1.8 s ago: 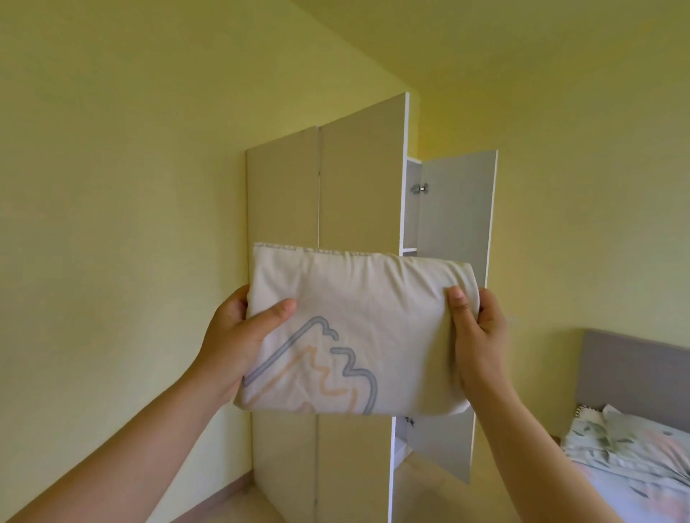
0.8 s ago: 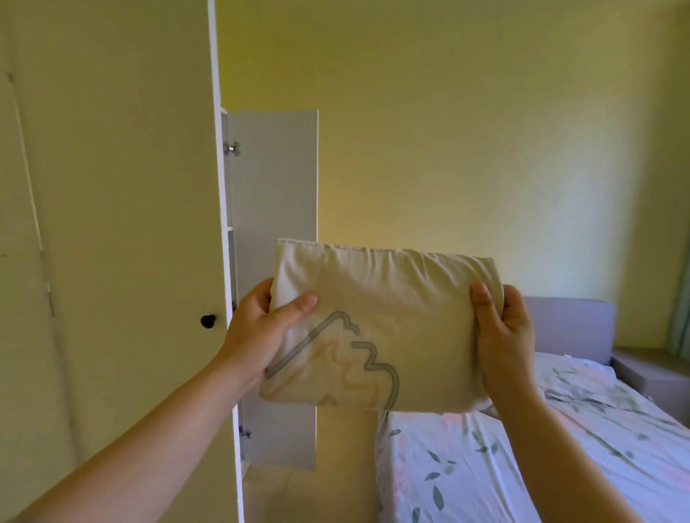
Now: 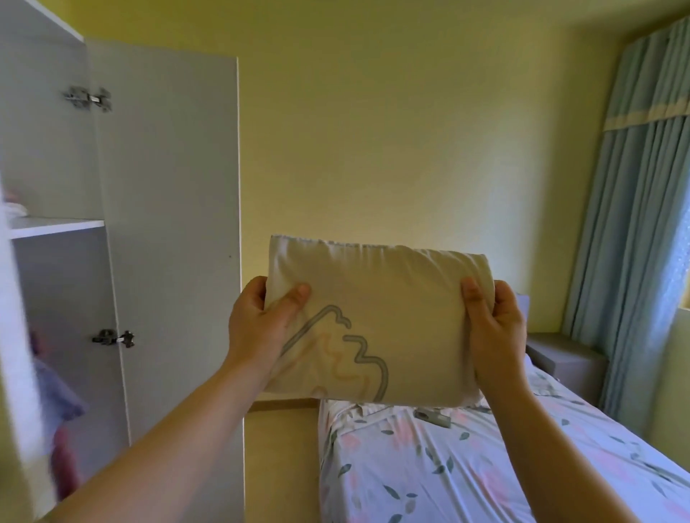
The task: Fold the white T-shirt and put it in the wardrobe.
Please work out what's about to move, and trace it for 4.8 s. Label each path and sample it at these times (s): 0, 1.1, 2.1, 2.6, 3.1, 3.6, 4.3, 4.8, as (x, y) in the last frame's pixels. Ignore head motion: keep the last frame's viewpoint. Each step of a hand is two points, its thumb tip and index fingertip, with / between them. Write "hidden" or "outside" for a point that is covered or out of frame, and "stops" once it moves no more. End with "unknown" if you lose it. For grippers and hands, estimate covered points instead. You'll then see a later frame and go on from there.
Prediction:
folded white T-shirt: (379, 322) (248, 255) (84, 205) (8, 179) outside outside outside outside
left hand: (307, 284)/(293, 291) (211, 229)/(200, 230) (26, 165)/(9, 164) outside outside outside outside outside
right hand: (471, 280)/(478, 307) (286, 229)/(281, 239) (132, 188)/(125, 192) (65, 162)/(59, 163) (17, 148)/(6, 147) outside outside outside

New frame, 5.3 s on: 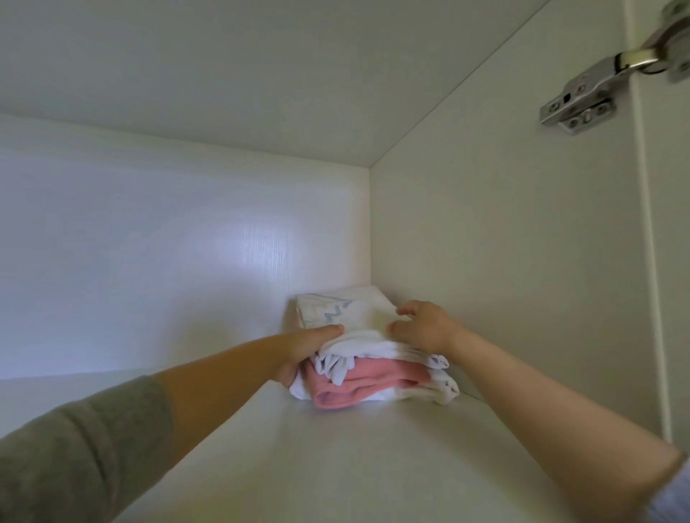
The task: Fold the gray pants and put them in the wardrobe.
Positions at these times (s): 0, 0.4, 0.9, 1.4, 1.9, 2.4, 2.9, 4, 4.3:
folded white T-shirt: (358, 324) (375, 323) (499, 379) (499, 379) hidden hidden hidden hidden hidden
left hand: (345, 326)/(342, 354) (373, 318)/(340, 311) outside/(331, 475) unknown
right hand: (387, 324)/(396, 307) (435, 332)/(435, 318) (491, 439)/(470, 399) unknown

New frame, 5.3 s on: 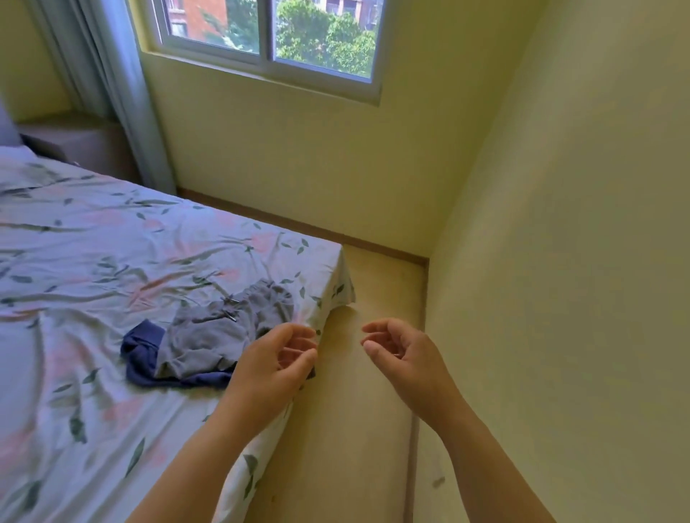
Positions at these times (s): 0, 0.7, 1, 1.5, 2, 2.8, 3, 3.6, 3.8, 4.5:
gray short pants: (221, 334) (221, 334) (221, 334) (221, 334) (221, 334) (221, 334) (242, 316) (243, 305) (239, 279) (214, 104)
left hand: (315, 353)/(319, 339) (313, 243)/(315, 234) (297, 231)/(296, 223) (239, 238)/(238, 233) (228, 263)/(227, 261) (221, 305)/(204, 297) (220, 309)/(209, 305) (214, 304)/(201, 311) (205, 284)/(193, 288) (158, 129)/(148, 130)
right hand: (367, 343)/(361, 331) (346, 225)/(341, 221) (324, 213)/(319, 211) (277, 211)/(271, 209) (256, 234)/(251, 235) (249, 288)/(246, 287) (249, 290)/(250, 290) (252, 278)/(260, 273) (243, 258)/(251, 256) (216, 97)/(223, 99)

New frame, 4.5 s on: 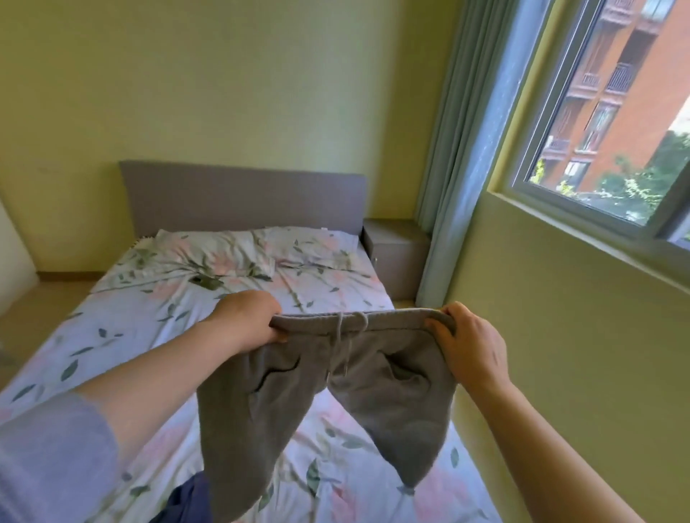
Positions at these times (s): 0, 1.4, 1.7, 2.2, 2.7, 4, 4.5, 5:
gray short pants: (327, 377) (357, 398) (345, 402) (354, 433) (327, 455) (256, 434) (222, 436) (290, 436)
left hand: (291, 331)/(268, 331) (313, 266)/(319, 259) (315, 251)/(311, 254) (323, 262)/(336, 271) (339, 258)/(356, 277) (257, 268)/(272, 257) (211, 270)/(229, 256) (213, 270)/(230, 256)
right hand: (428, 315)/(443, 322) (448, 286)/(420, 260) (408, 277)/(418, 277) (359, 275)/(369, 307) (346, 270)/(355, 296) (373, 363)/(378, 324) (339, 343)/(339, 340) (372, 285)/(372, 286)

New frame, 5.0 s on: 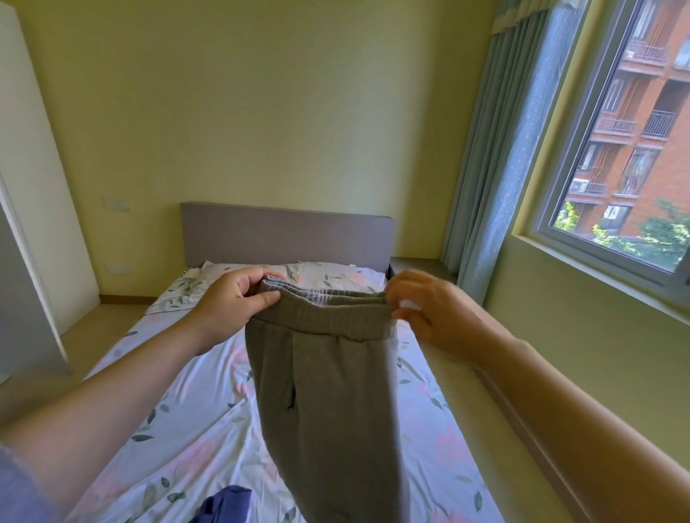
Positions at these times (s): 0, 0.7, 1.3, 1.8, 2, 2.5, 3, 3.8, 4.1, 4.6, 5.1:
gray short pants: (332, 401) (301, 393) (327, 410) (277, 418) (297, 407) (291, 393) (273, 393) (391, 464) outside outside outside
left hand: (277, 291)/(289, 281) (274, 289)/(287, 277) (324, 335)/(317, 324) (301, 333)/(291, 319) (281, 314)/(284, 300) (305, 303)/(313, 282) (282, 302)/(290, 284) (324, 395)/(326, 379) (374, 465)/(372, 450) outside outside
right hand: (392, 306)/(392, 307) (365, 321)/(363, 308) (320, 318)/(326, 307) (316, 364)/(322, 368) (327, 355)/(339, 364) (370, 431)/(372, 443) (334, 427)/(329, 438) (501, 462)/(507, 447) outside outside outside

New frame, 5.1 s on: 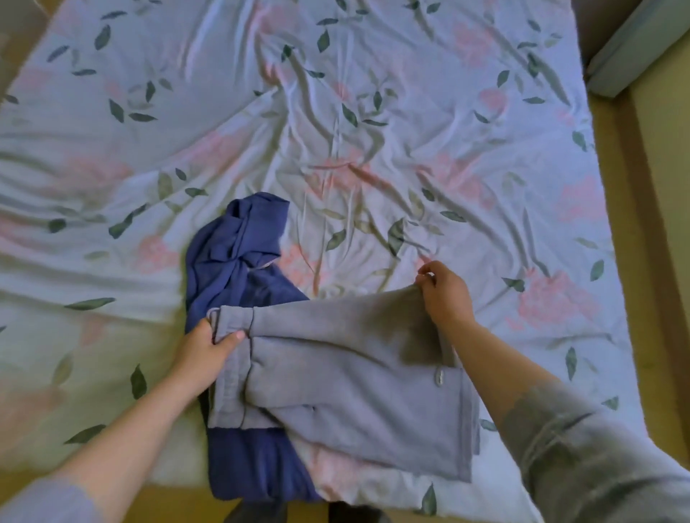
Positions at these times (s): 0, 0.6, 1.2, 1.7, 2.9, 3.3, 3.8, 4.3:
gray short pants: (345, 377) (346, 369) (361, 361) (366, 352) (364, 356) (363, 357) (359, 361) (365, 361)
left hand: (240, 334)/(237, 331) (334, 316)/(331, 301) (402, 284)/(392, 286) (402, 274)/(401, 277) (404, 274)/(392, 282) (404, 270)/(390, 274) (432, 282)/(432, 278) (449, 282)/(443, 281)
right hand: (426, 277)/(420, 274) (458, 325)/(461, 317) (471, 306)/(475, 302) (462, 303)/(462, 318) (474, 314)/(469, 329) (452, 320)/(469, 326) (454, 349)/(462, 358) (463, 378)/(464, 398)

